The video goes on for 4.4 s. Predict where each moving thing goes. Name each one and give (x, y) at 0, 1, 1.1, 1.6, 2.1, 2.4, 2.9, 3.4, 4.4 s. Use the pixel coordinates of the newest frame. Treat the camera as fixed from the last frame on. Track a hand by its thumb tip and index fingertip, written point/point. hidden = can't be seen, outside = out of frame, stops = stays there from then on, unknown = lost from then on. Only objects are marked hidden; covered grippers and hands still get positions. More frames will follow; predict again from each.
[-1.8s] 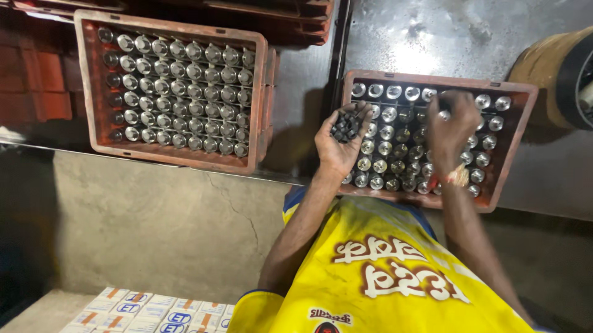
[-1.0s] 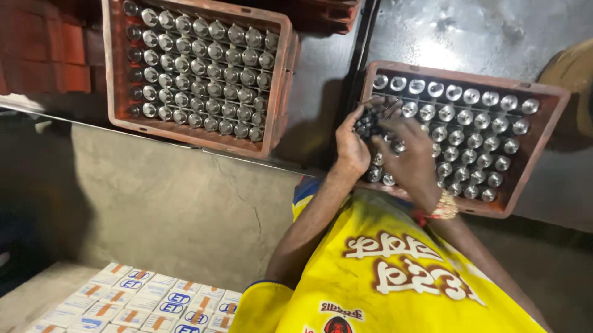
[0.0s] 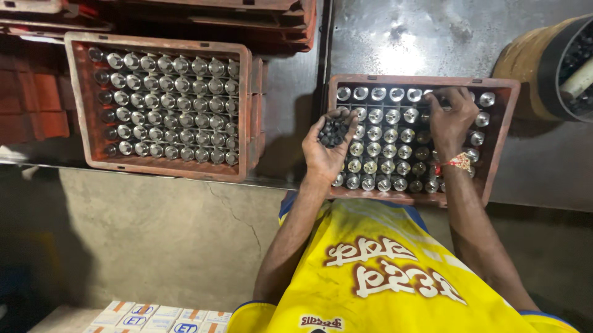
handful of small black caps: (333, 132) (342, 135) (343, 135) (341, 137) (334, 133) (348, 134) (354, 140) (352, 133) (358, 136)
left hand: (321, 119)/(336, 114) (334, 118)/(356, 107) (336, 119)/(358, 109) (333, 122)/(352, 113) (328, 118)/(346, 109) (342, 118)/(362, 109) (345, 124)/(364, 118) (344, 121)/(362, 117) (352, 120)/(375, 111)
right hand: (430, 98)/(437, 98) (359, 137)/(363, 124) (366, 138)/(371, 127) (446, 99)/(451, 98) (445, 114)/(448, 109) (367, 145)/(369, 133) (364, 162)/(368, 147) (432, 131)/(439, 128) (367, 152)/(371, 143)

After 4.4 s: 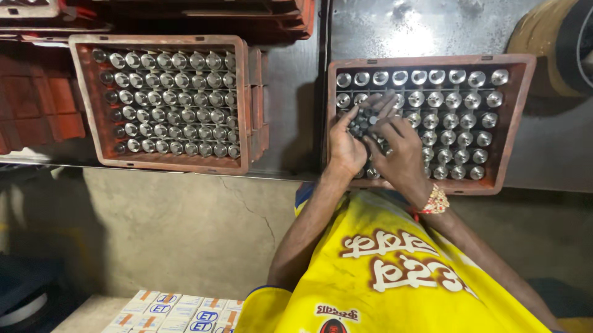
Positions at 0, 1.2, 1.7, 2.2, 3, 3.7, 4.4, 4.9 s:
handful of small black caps: (362, 124) (348, 121) (345, 135) (314, 137) (307, 132) (330, 134) (324, 131) (331, 131)
left hand: (356, 107)/(379, 97) (341, 108)/(358, 99) (338, 121)/(357, 107) (305, 125)/(319, 112) (296, 120)/(313, 105) (324, 116)/(347, 101) (317, 114)/(337, 102) (323, 116)/(339, 105)
right hand: (371, 140)/(375, 130) (503, 93)/(502, 88) (358, 145)/(359, 131) (362, 100)/(360, 91) (369, 81)/(365, 78) (340, 140)/(339, 127) (391, 92)/(385, 92) (357, 100)/(352, 95)

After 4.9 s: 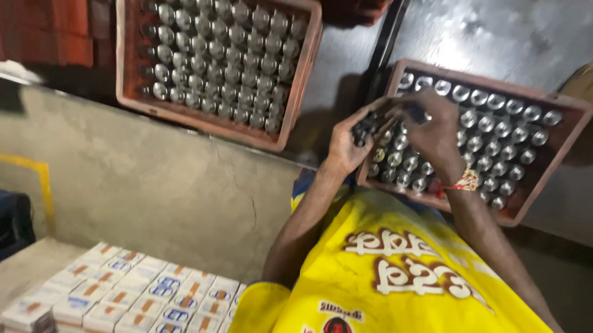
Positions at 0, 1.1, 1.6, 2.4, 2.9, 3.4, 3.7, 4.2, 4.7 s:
handful of small black caps: (365, 129) (368, 129) (370, 134) (369, 132) (375, 138) (380, 140) (375, 139) (385, 141) (383, 140)
left hand: (362, 111)/(380, 104) (368, 107)/(393, 103) (373, 115)/(398, 114) (372, 112)/(394, 112) (383, 117)/(407, 112) (385, 121)/(408, 115) (380, 118)/(403, 112) (388, 119)/(409, 116) (393, 121)/(418, 118)
right hand: (404, 104)/(403, 97) (409, 110)/(413, 107) (390, 148)/(385, 135) (453, 111)/(454, 107) (393, 142)/(402, 133) (464, 121)/(478, 124) (455, 122)/(461, 125) (421, 135)/(423, 124) (473, 123)/(482, 123)

